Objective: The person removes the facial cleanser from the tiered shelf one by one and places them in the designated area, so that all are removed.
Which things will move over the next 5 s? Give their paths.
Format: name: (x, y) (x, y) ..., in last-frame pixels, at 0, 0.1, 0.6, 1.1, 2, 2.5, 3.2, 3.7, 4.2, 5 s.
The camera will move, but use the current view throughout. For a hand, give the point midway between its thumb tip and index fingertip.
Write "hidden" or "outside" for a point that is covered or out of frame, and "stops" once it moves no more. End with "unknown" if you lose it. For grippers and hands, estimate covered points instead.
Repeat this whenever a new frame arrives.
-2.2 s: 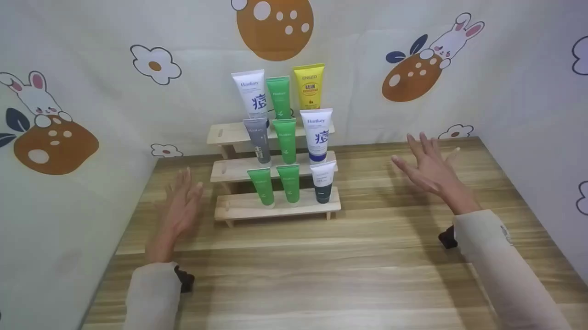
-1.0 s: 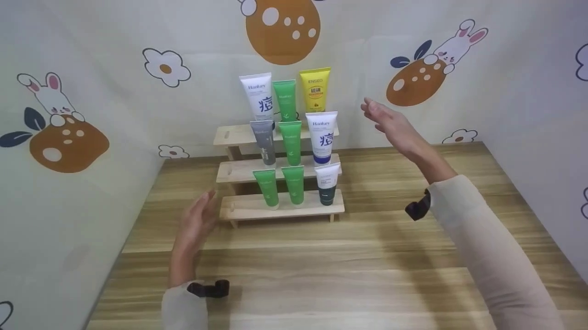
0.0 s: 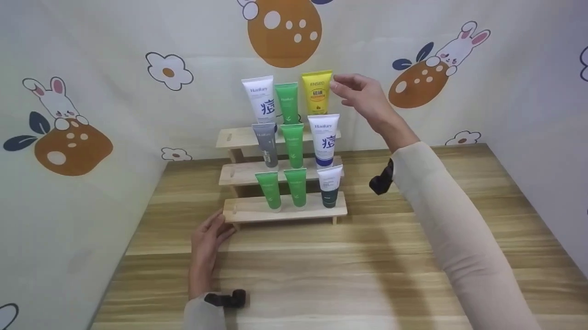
yellow facial cleanser tube: (318, 100) (318, 100) (317, 100) (319, 99) (374, 109) (377, 131) (373, 155) (366, 166) (360, 172) (362, 176)
right hand: (328, 83) (325, 82) (319, 86) (322, 85) (379, 89) (382, 113) (375, 138) (369, 149) (361, 157) (367, 152)

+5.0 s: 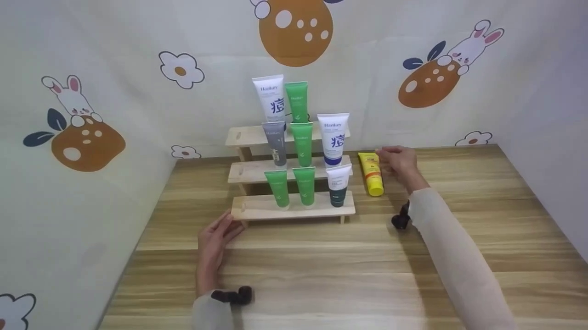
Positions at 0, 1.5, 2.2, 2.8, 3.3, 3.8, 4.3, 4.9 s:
green tube with white cap: (298, 106) (298, 106) (298, 106) (299, 106) (309, 100) (347, 80) (377, 91) (390, 128)
right hand: (376, 151) (344, 77) (300, 85) (296, 96) (308, 84) (347, 61) (379, 68) (391, 105)

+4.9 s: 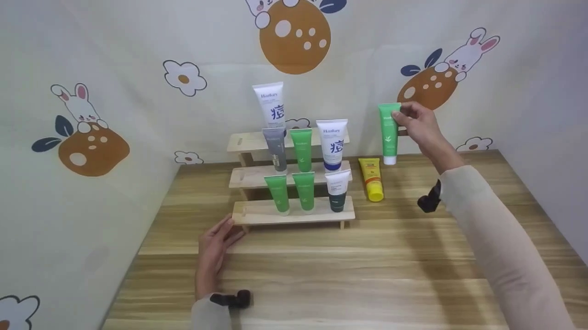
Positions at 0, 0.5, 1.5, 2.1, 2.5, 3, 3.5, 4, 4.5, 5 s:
green tube with white cap: (390, 134) (393, 152) (391, 171) (391, 175) stops
right hand: (389, 111) (393, 131) (392, 153) (389, 161) (392, 161) (390, 162) (389, 166) (391, 150) (367, 106) (331, 86)

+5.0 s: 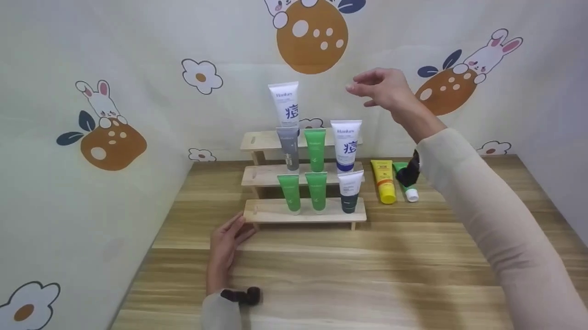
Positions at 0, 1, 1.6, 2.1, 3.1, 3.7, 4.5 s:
white and blue cleanser tube: (287, 108) (287, 108) (287, 109) (287, 108) (339, 80) (384, 89) (412, 121)
right hand: (347, 86) (295, 95) (284, 102) (283, 100) (339, 61) (383, 70) (413, 103)

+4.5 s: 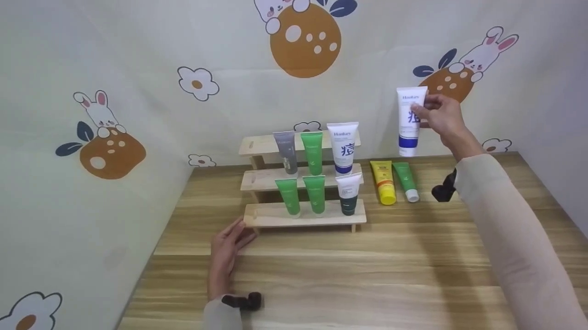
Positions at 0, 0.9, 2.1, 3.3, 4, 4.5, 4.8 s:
white and blue cleanser tube: (410, 121) (427, 154) (427, 182) (422, 185) stops
right hand: (410, 104) (428, 137) (429, 165) (426, 155) (387, 135) (363, 136) (354, 137)

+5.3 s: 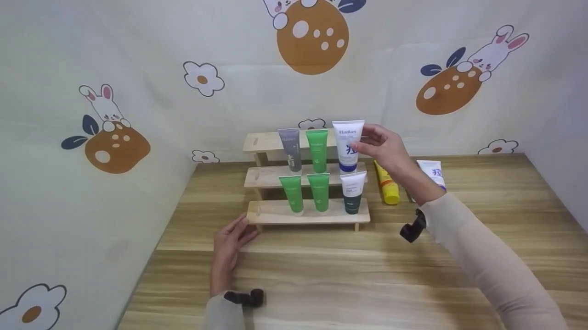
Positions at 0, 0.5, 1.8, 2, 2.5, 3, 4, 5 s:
white and blue cleanser tube: (348, 147) (349, 148) (387, 152) (398, 152) (427, 154) (451, 151) (467, 174) (463, 183)
right hand: (349, 137) (347, 140) (388, 141) (401, 141) (431, 142) (455, 138) (467, 157) (463, 169)

